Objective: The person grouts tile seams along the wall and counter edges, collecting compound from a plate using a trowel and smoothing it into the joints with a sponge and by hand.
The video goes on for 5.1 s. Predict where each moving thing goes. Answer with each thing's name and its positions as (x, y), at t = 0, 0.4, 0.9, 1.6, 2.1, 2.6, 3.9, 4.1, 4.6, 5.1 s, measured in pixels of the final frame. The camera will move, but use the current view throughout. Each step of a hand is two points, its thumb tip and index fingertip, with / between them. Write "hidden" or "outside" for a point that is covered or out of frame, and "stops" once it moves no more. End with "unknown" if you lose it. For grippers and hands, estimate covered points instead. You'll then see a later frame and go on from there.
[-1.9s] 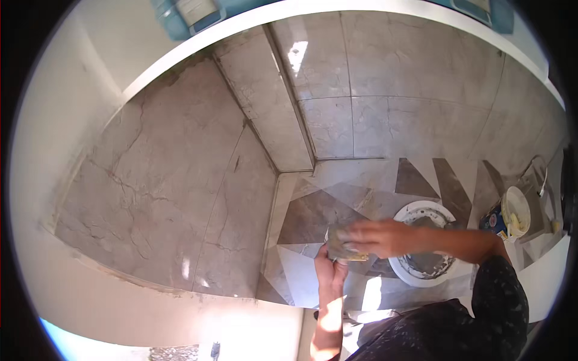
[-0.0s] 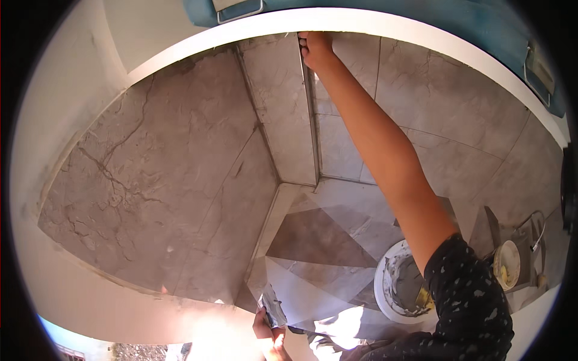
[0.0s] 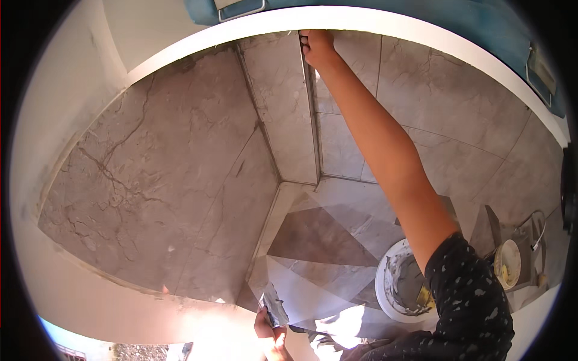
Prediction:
metal putty knife with black and white grip: (275, 305) (271, 308) (269, 276) (264, 295) (263, 300) (265, 297) (273, 236) (276, 238) (277, 247) (279, 250)
left hand: (262, 309)/(266, 299) (260, 313)/(263, 302) (260, 274)/(266, 270) (252, 295)/(257, 289) (252, 298)/(257, 288) (253, 297)/(257, 285) (258, 234)/(263, 224) (261, 239)/(264, 226) (263, 246)/(267, 233) (267, 250)/(271, 237)
right hand: (307, 23)/(304, 26) (301, 22)/(301, 22) (293, 253)/(257, 251) (246, 55)/(234, 33) (263, 88)/(251, 71) (256, 61)/(242, 46) (306, 179)/(282, 169) (299, 57)/(269, 46) (279, 33)/(258, 24) (286, 34)/(260, 26)

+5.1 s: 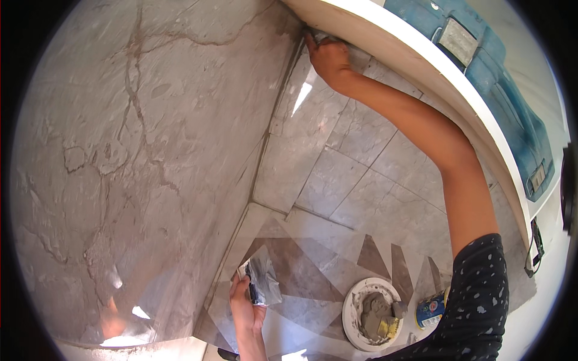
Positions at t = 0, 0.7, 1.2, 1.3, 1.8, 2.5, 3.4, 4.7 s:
metal putty knife with black and white grip: (260, 280) (263, 281) (221, 318) (226, 332) (215, 355) outside (202, 324) outside
left hand: (247, 279)/(250, 264) (248, 279)/(253, 269) (206, 316)/(220, 300) (205, 329)/(220, 317) (199, 352)/(204, 339) outside/(198, 349) (186, 319)/(192, 307) outside
right hand: (326, 52)/(307, 31) (375, 119)/(359, 96) (279, 147)/(280, 122) (283, 85)/(290, 73) (291, 38)/(297, 29) (184, 83)/(194, 42) (263, 293)/(253, 294) (188, 16)/(209, 1)

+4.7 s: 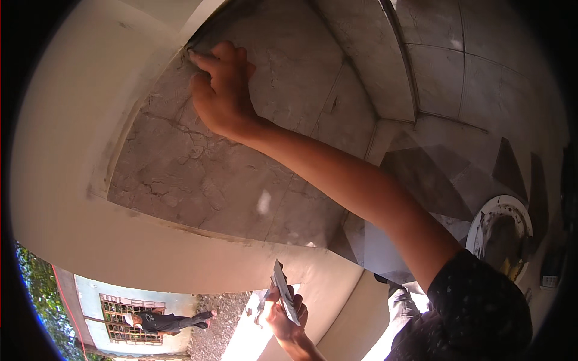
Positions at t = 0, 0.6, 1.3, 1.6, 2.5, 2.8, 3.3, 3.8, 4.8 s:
metal putty knife with black and white grip: (285, 293) (310, 293) (424, 338) (421, 356) (408, 356) (442, 355) (424, 356) (459, 288) (479, 264)
left hand: (270, 295)/(279, 278) (295, 294)/(303, 289) (414, 340)/(423, 335) (416, 353)/(426, 341) (401, 356)/(407, 354) (423, 358)/(430, 349) outside/(418, 347) (445, 296)/(451, 285) (466, 266)/(471, 260)
right hand: (203, 70)/(205, 49) (277, 219)/(247, 191) (456, 358)/(451, 351) outside outside outside/(488, 351) (511, 308)/(518, 290) (518, 271)/(530, 259) (519, 275)/(514, 267)

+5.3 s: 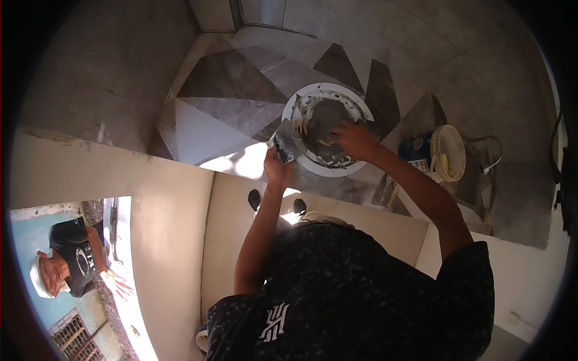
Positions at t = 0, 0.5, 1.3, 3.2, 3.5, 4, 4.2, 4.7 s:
metal putty knife with black and white grip: (286, 143) (306, 131) (305, 107) (227, 66) stops
yellow plastic grout spreader: (327, 139) (335, 124) (318, 125) hidden hidden hidden hidden hidden
left hand: (275, 145)/(281, 137) (287, 137)/(293, 132) (270, 138)/(272, 125) (216, 67)/(220, 59) stops
right hand: (344, 150)/(337, 147) (341, 140)/(335, 129) (326, 122)/(312, 111) unknown

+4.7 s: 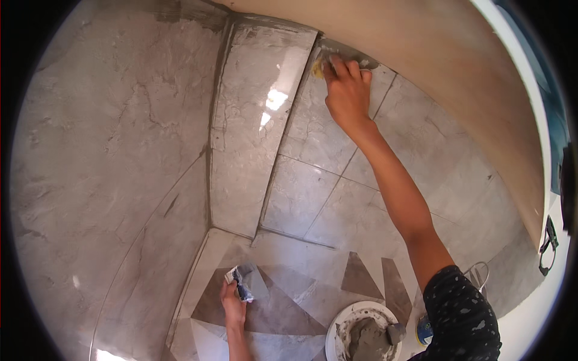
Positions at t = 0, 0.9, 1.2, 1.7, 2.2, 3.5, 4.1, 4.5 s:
metal putty knife with black and white grip: (245, 282) (273, 275) (237, 273) (239, 274) (243, 274) (261, 269) (313, 277) (330, 300)
yellow plastic grout spreader: (323, 64) (320, 276) (391, 110) (365, 81) (372, 120) (432, 142) (375, 297) (370, 328)
left hand: (233, 282)/(236, 272) (256, 275)/(261, 268) (224, 276)/(226, 267) (227, 276)/(230, 267) (230, 272)/(234, 264) (253, 268)/(258, 262) (300, 274)/(304, 269) (317, 290)/(325, 283)
right hand: (339, 84)/(328, 67) (342, 265)/(324, 274) (396, 129)/(390, 109) (369, 102)/(362, 83) (378, 137)/(370, 124) (435, 153)/(428, 140) (384, 296)/(377, 283) (366, 301)/(364, 285)

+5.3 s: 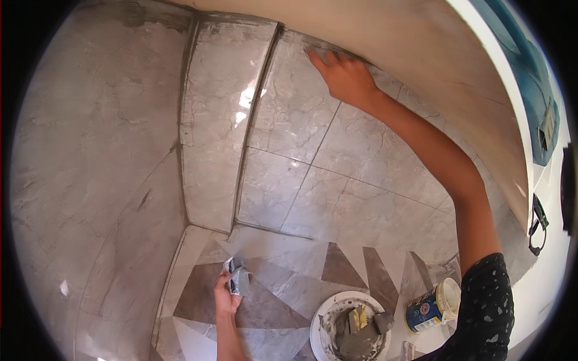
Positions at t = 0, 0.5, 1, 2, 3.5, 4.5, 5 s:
metal putty knife with black and white grip: (237, 275) (238, 276) (239, 277) (259, 275) (307, 245) (332, 333) (259, 332)
left hand: (228, 274)/(232, 264) (229, 274)/(233, 264) (229, 276)/(234, 266) (246, 270)/(253, 260) (297, 256)/(297, 244) (318, 333)/(327, 316) (245, 330)/(257, 321)
right hand: (338, 72)/(313, 52) (311, 50)/(287, 33) (311, 54)/(287, 36) (309, 272)/(277, 266) (241, 231)/(227, 207) (386, 326)/(385, 314) (347, 302)/(355, 284)

